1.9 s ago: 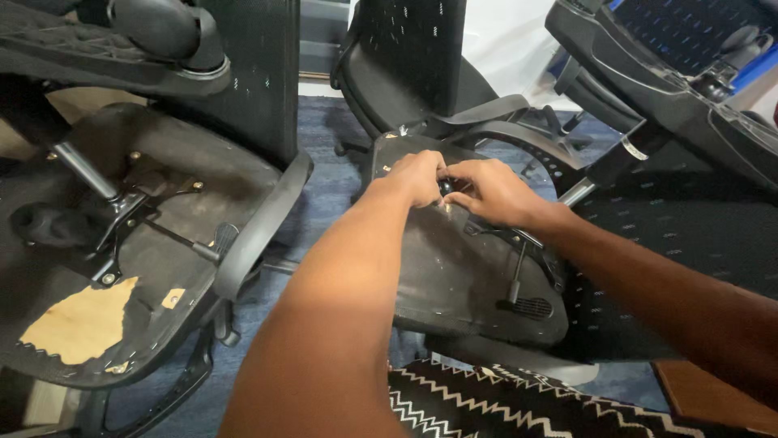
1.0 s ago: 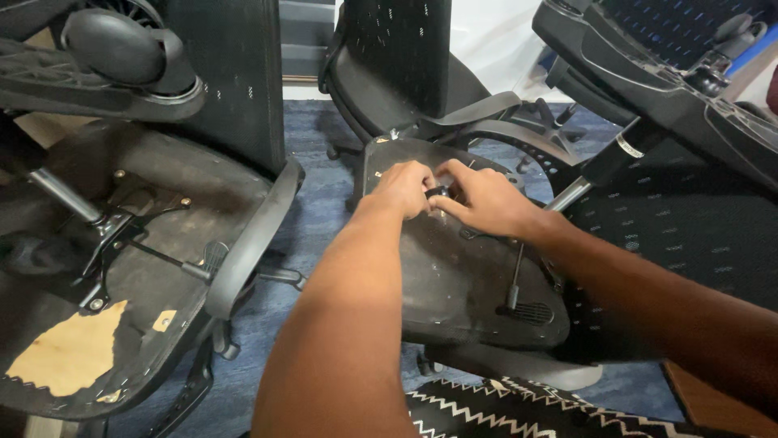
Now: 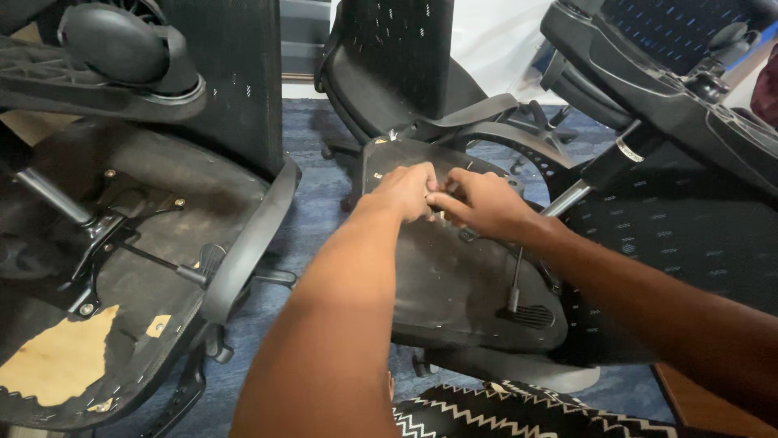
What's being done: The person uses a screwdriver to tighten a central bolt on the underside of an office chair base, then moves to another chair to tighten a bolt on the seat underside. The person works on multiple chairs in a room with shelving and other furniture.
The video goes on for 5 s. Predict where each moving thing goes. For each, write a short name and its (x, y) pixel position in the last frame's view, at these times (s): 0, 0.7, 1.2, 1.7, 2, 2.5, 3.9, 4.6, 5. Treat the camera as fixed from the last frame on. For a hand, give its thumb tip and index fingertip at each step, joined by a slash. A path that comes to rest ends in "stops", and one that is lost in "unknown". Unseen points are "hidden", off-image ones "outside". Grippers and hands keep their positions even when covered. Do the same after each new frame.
stubby black screwdriver: (436, 200) (429, 199) (432, 202) (427, 197) (428, 191) (428, 189) (427, 190) (425, 183) (426, 177)
left hand: (430, 218)/(426, 191) (422, 224)/(416, 192) (428, 221)/(422, 188) (425, 218)/(423, 188) (422, 214)/(421, 188) (424, 212)/(420, 183) stops
right hand: (431, 203)/(447, 197) (429, 204)/(443, 192) (427, 196)/(447, 199) (425, 191)/(448, 205) (425, 196)/(438, 183) (428, 198)/(432, 177) (425, 184)/(444, 186) (421, 189)/(438, 180) (423, 187)/(443, 178)

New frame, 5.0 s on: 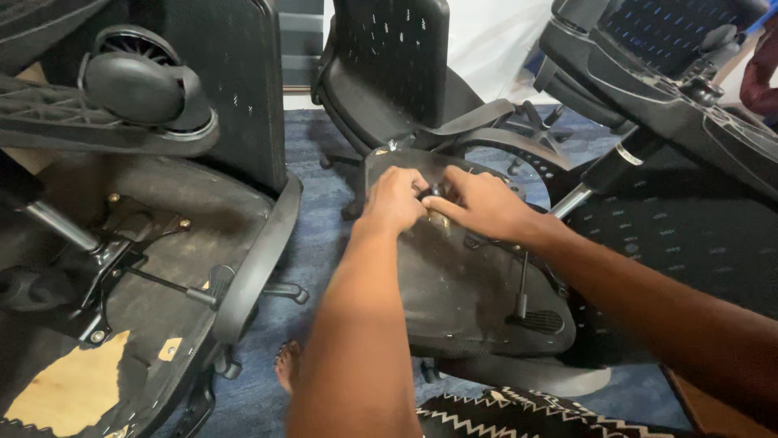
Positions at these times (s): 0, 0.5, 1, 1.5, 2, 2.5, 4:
stubby black screwdriver: (429, 192) (427, 201) (434, 198) (429, 199) (433, 201) (433, 205) (431, 209)
right hand: (429, 204)/(446, 194) (429, 203)/(441, 190) (437, 209)/(443, 186) (434, 209)/(444, 194) (437, 215)/(440, 192) (437, 219)/(437, 195) (436, 223)/(438, 201)

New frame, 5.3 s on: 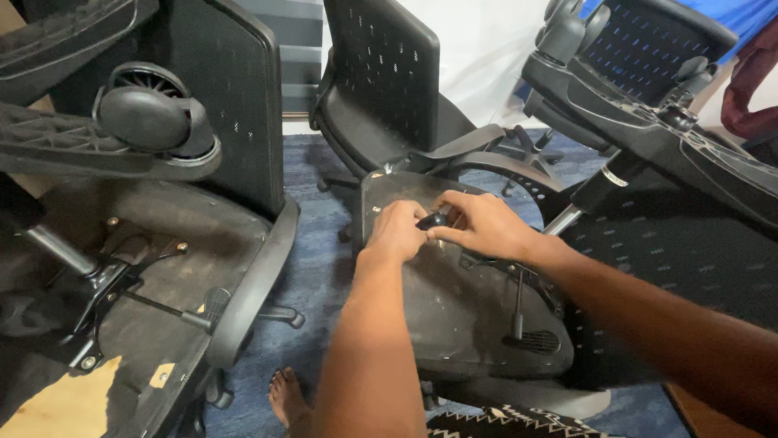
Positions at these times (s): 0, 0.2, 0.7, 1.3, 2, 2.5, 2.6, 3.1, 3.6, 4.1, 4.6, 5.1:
right hand: (433, 233)/(442, 221) (430, 222)/(449, 223) (431, 231)/(447, 221) (432, 231)/(442, 214) (435, 227)/(449, 220) (436, 230)/(454, 231) (435, 233)/(456, 233) (440, 235)/(446, 216) (436, 229)/(444, 212) (431, 234)/(444, 224) (431, 229)/(448, 228) (428, 229)/(450, 233)

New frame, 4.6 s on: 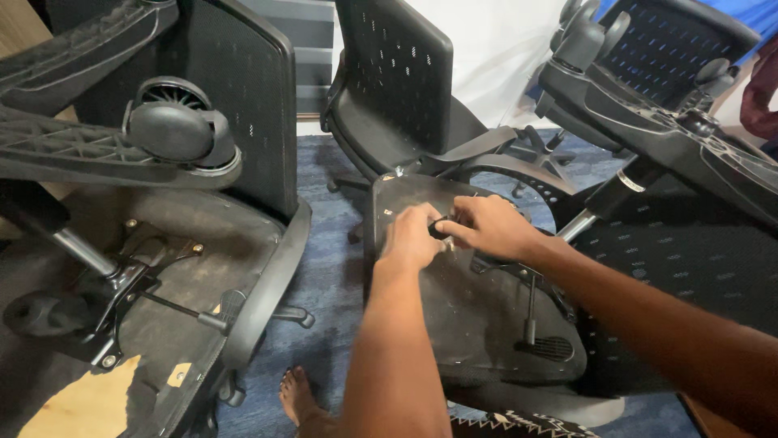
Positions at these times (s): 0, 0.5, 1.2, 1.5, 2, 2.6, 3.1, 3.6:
stubby black screwdriver: (439, 229) (438, 230) (437, 227) (434, 241) (447, 244) (515, 246) (507, 256) (499, 261)
left hand: (443, 248)/(434, 224) (444, 249)/(433, 225) (437, 245)/(427, 213) (435, 252)/(423, 229) (446, 260)/(440, 236) (515, 275)/(509, 252) (504, 282)/(497, 261) (500, 278)/(492, 257)
right hand: (440, 230)/(457, 229) (437, 230)/(458, 234) (436, 234)/(447, 228) (428, 233)/(450, 243) (443, 232)/(465, 254) (520, 247)/(530, 248) (505, 256)/(518, 262) (501, 258)/(517, 252)

